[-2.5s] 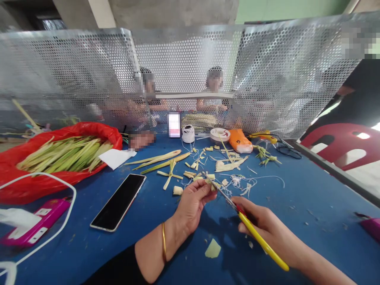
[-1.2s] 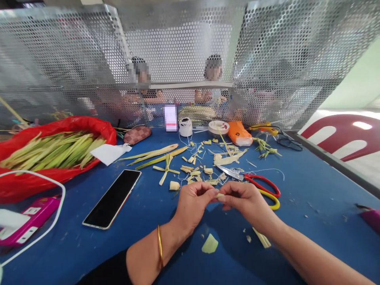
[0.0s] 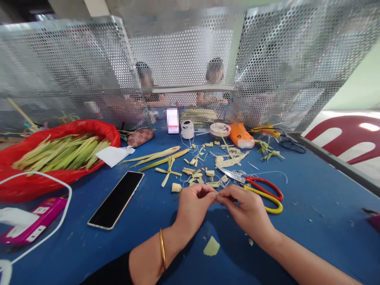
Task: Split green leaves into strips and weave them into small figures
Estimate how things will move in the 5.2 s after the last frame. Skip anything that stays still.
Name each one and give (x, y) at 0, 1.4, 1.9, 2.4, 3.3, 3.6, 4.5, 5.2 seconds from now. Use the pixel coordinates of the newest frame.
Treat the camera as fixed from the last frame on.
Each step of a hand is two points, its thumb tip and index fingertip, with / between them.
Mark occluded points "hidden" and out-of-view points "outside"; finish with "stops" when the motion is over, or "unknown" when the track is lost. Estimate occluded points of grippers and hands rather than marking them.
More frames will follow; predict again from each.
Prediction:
small folded leaf piece: (217, 196) (227, 185) (226, 186) (224, 186) (220, 192) (219, 193) hidden hidden
cross-shaped woven leaf figure: (169, 172) (221, 193) (222, 194) (222, 196) (218, 196) (219, 196) (216, 197) (218, 193)
left hand: (219, 194)/(218, 195) (221, 196)/(226, 187) (226, 195)/(225, 189) (228, 195)/(229, 189) (226, 195)/(226, 190) (230, 199)/(229, 193) (222, 188)/(224, 194) (222, 188)/(223, 192)
right hand: (221, 196)/(217, 201) (230, 186)/(230, 188) (230, 188)/(230, 189) (228, 188)/(229, 192) (225, 192)/(224, 197) (225, 192)/(228, 198) (223, 199)/(217, 198) (225, 203)/(213, 204)

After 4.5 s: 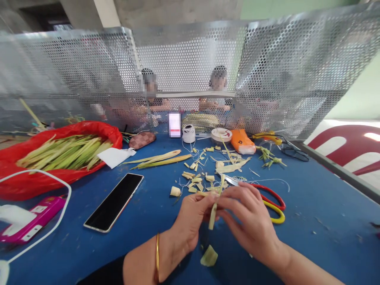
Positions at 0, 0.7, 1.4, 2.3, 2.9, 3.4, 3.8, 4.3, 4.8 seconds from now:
small folded leaf piece: hidden hidden (217, 199) (218, 202) (219, 201) (220, 199) (224, 204) hidden hidden
cross-shaped woven leaf figure: (216, 203) (217, 198) (219, 205) (221, 206) (222, 205) (221, 204) (222, 204) (221, 206) (221, 208)
left hand: (222, 194)/(223, 200) (222, 194)/(222, 198) (222, 199)/(224, 201) (230, 206)/(228, 203) (230, 205)/(227, 199) (230, 203)/(219, 196) (230, 201)/(218, 198) (226, 203)/(228, 207) (227, 204)/(226, 211)
right hand: (223, 205)/(216, 204) (224, 209)/(212, 210) (221, 199)/(225, 207) (225, 199)/(227, 181) (226, 196)/(228, 185) (225, 195)/(228, 187) (226, 196)/(228, 188) (225, 197)/(226, 187) (221, 199)/(224, 205)

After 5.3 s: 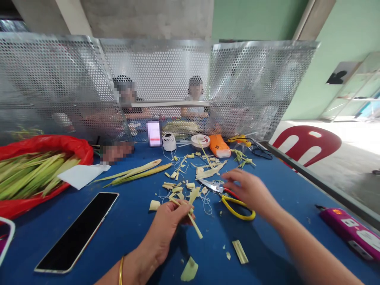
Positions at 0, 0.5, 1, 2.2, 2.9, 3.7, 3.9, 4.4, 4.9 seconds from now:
cross-shaped woven leaf figure: (189, 209) (186, 205) (185, 202) (186, 202) (200, 232) (189, 208) (190, 209) (192, 211) (202, 219)
thin white string: (208, 199) (223, 185) (202, 203) (201, 209) hidden hidden hidden hidden hidden
left hand: (195, 203)/(193, 211) (190, 198)/(191, 207) (190, 196)/(192, 198) (191, 195)/(191, 201) (209, 232)/(207, 235) (195, 201)/(195, 204) (194, 203)/(197, 209) (198, 212)/(195, 208) (198, 222)/(206, 220)
right hand: (225, 186)/(220, 183) (251, 164)/(253, 168) (212, 185)/(217, 189) (201, 198)/(201, 205) (197, 210)/(205, 214) (198, 204)/(193, 208) (199, 203)/(196, 210) (199, 202)/(198, 208) (196, 202)/(200, 211)

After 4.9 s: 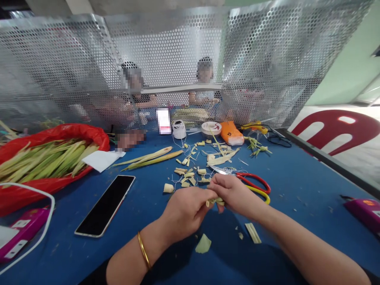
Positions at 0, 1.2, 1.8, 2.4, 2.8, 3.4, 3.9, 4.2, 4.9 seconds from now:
cross-shaped woven leaf figure: (214, 201) (206, 196) (197, 183) (210, 199) (196, 183) (201, 188) (198, 189) (200, 193) (208, 203)
left hand: (210, 204)/(218, 202) (211, 202)/(209, 195) (203, 181)/(202, 179) (213, 204)/(213, 201) (201, 182)/(200, 181) (207, 187)/(203, 185) (205, 184)/(201, 186) (203, 186)/(206, 191) (211, 197)/(209, 195)
right hand: (208, 186)/(212, 194) (209, 185)/(210, 191) (205, 184)/(207, 191) (206, 187)/(212, 194) (206, 184)/(206, 193) (207, 186)/(210, 193) (207, 190)/(203, 199) (209, 184)/(208, 193) (212, 188)/(214, 194)

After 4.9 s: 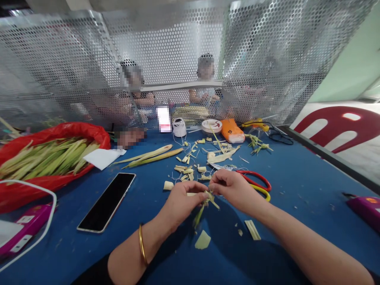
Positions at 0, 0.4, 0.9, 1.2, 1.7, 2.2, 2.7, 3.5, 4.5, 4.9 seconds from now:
cross-shaped woven leaf figure: (207, 199) (206, 206) (206, 207) (205, 206) (204, 205) (205, 205) (204, 205) (203, 203) stops
thin white string: hidden (205, 195) (206, 195) (207, 195) (207, 195) (206, 194) (218, 192) (206, 192) (202, 190) (202, 189)
left hand: (210, 194)/(209, 192) (199, 197)/(204, 198) (205, 204)/(207, 209) (208, 195)/(205, 198) (207, 189)/(203, 193) (207, 193)/(208, 199) (207, 194)/(209, 198) (207, 191)/(206, 192) (200, 189)/(201, 192) (201, 186)/(201, 189)
right hand: (212, 186)/(214, 191) (209, 192)/(208, 196) (208, 193)/(207, 196) (209, 194)/(208, 197) (210, 190)/(210, 196) (204, 188)/(210, 195) (208, 176)/(204, 176) (210, 197)/(211, 201) (207, 190)/(203, 191) (207, 191)/(200, 191)

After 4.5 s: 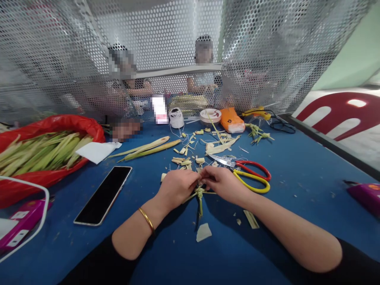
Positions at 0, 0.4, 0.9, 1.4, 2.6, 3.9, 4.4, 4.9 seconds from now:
thin white string: (200, 181) (200, 181) (200, 178) (202, 179) hidden (215, 187) (216, 187) (203, 186)

